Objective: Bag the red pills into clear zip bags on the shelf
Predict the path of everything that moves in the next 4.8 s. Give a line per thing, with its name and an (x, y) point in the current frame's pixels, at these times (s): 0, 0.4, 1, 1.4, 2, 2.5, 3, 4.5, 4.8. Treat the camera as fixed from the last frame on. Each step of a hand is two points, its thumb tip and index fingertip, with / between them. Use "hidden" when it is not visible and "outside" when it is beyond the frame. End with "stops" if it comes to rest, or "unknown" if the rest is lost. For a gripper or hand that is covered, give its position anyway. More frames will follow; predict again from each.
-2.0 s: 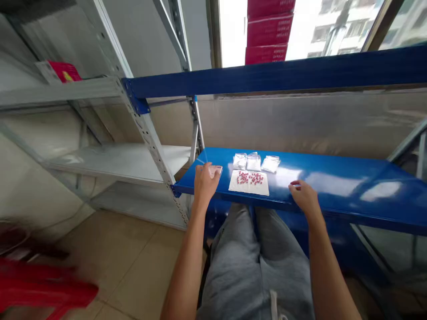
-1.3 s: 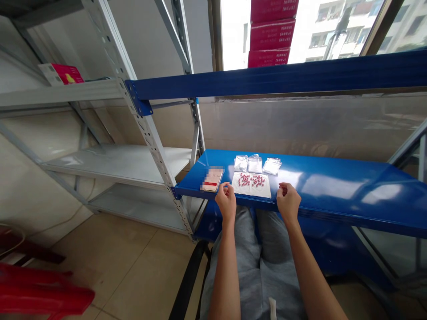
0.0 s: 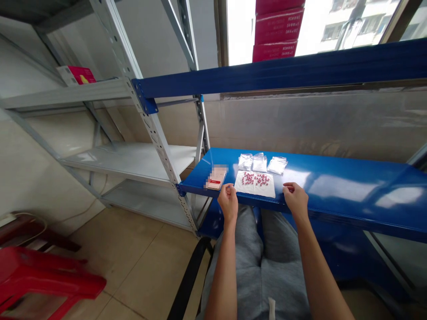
clear zip bag: (278, 164) (278, 164) (275, 171) (272, 177) (265, 187) (254, 186) (248, 187) stops
left hand: (231, 185)/(233, 184) (234, 174)/(237, 174) (238, 169)/(240, 169) (268, 172)/(262, 166) (256, 190)/(255, 179) (261, 191)/(253, 174) (254, 191)/(246, 176) (255, 195)/(249, 179) (255, 195)/(249, 179)
right hand: (285, 188)/(282, 186) (282, 171)/(285, 171) unknown

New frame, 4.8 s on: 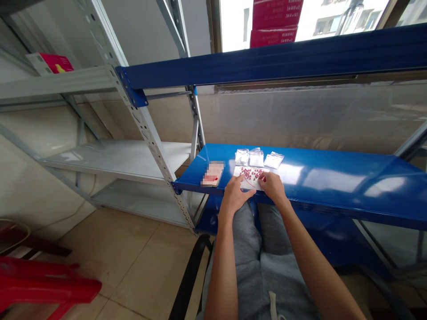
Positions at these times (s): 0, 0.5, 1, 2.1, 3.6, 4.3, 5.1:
right hand: (261, 179)/(259, 180) (257, 178)/(257, 181) (262, 176)/(259, 177) (254, 179)/(253, 182) (253, 180)/(251, 182) (260, 176)/(258, 177) (260, 174)/(258, 176)

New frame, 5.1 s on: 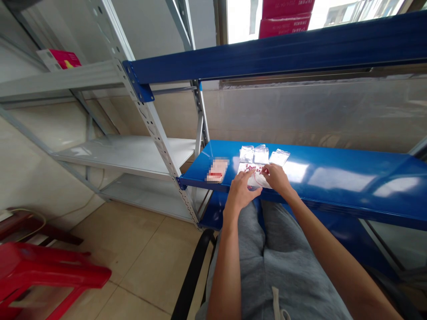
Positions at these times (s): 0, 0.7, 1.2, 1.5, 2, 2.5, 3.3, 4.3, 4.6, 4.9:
clear zip bag: (255, 180) (254, 180) (254, 181) (254, 181) (253, 180) (257, 180) (268, 183) (271, 185) (275, 188) (280, 192)
left hand: (260, 188)/(257, 170) (261, 188)/(258, 171) (260, 188)/(257, 170) (260, 188)/(257, 170) (260, 186)/(256, 167) (262, 185)/(257, 166) (260, 173)/(258, 176) (266, 176)/(264, 176) (270, 177)/(270, 178) (277, 181)/(276, 182)
right hand: (264, 172)/(262, 173) (265, 171)/(262, 171) (263, 171)/(260, 172) (262, 170)/(260, 171) (259, 174)/(255, 176) (266, 181)/(264, 183) (272, 175)/(272, 178) (270, 177)/(270, 179) (271, 178)/(271, 181) (277, 181)/(279, 187)

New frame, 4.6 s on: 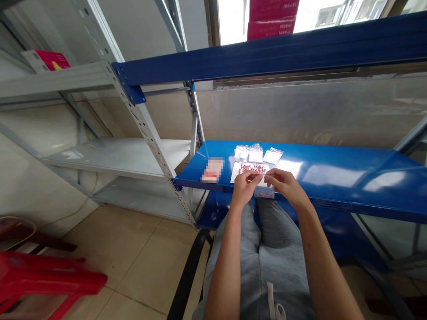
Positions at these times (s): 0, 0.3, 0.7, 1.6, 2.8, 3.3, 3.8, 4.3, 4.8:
clear zip bag: (264, 187) (269, 190) (293, 177) (286, 179) stops
clear zip bag: hidden hidden hidden (275, 155) (279, 152) (274, 160) (264, 174) (261, 177) (257, 177)
left hand: (263, 176)/(262, 177) (269, 179)/(269, 181) (285, 182)/(283, 171) (282, 182)/(283, 184) (279, 158)/(283, 158) (268, 160)/(263, 157) (255, 175)/(254, 168) (249, 174)/(249, 175) (244, 174)/(243, 172)
right hand: (263, 177)/(264, 180) (269, 179)/(272, 185) (291, 167)/(291, 170) (289, 183)/(286, 182) (279, 153)/(283, 149) (276, 165)/(278, 161) (267, 170)/(270, 163) (271, 173)/(275, 174) (269, 175)/(273, 176)

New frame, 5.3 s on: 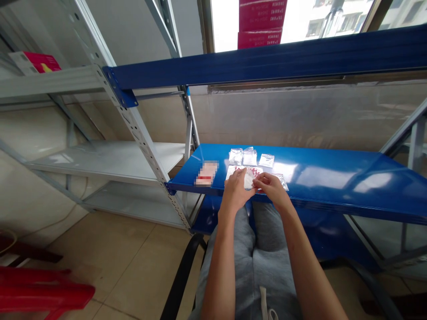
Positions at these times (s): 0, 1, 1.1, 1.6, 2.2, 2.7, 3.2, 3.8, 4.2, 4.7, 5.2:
clear zip bag: (250, 180) (227, 181) (227, 181) (230, 184) (234, 184) (230, 185) (231, 186) (230, 185) (229, 186) stops
left hand: (256, 187)/(250, 168) (235, 183)/(228, 173) (233, 183)/(226, 174) (237, 187)/(231, 176) (240, 188)/(235, 177) (236, 189)/(230, 179) (238, 187)/(231, 177) (236, 188)/(230, 178) stops
right hand: (252, 180)/(256, 182) (248, 174)/(247, 174) (247, 174)/(244, 175) (246, 176)/(243, 177) (239, 176)/(237, 178) (237, 176)/(234, 177) (233, 178)/(230, 181) (236, 174)/(234, 175) (231, 179)/(230, 182) (236, 182)/(233, 182) (234, 183)/(230, 183)

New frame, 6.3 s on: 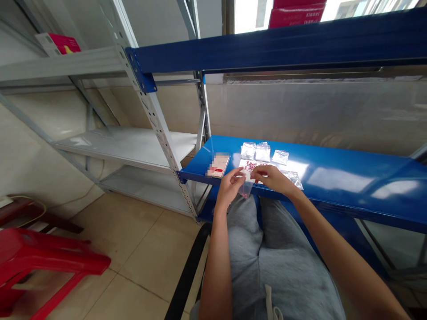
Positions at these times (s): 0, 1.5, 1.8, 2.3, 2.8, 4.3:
clear zip bag: (246, 185) (240, 179) (240, 179) (239, 180) (239, 180) (248, 185)
right hand: (253, 176)/(253, 182) (252, 170)/(250, 170) (247, 172)/(246, 174) (254, 172)/(252, 172) (254, 172)/(251, 171) (256, 178)/(255, 177)

